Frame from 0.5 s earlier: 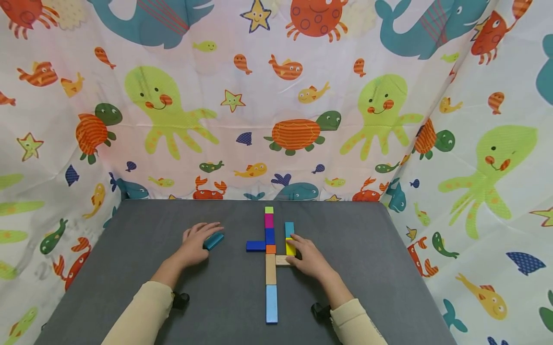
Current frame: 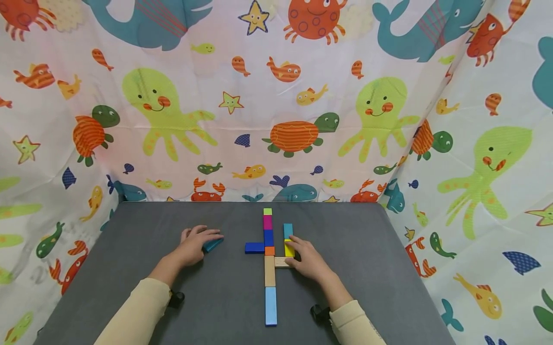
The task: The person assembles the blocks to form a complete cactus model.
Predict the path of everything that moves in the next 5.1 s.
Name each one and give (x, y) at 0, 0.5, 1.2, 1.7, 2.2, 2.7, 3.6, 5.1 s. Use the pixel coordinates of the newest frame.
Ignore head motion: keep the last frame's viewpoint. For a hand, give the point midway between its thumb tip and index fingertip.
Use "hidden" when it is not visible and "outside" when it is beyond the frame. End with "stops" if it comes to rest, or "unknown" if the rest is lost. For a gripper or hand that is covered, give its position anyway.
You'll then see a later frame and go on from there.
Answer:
teal rectangular block: (213, 244) (213, 245) (220, 237) (234, 230) (247, 228) (249, 232) stops
left hand: (215, 242) (216, 241) (228, 234) (240, 228) (252, 227) (254, 230) (253, 233) (208, 235)

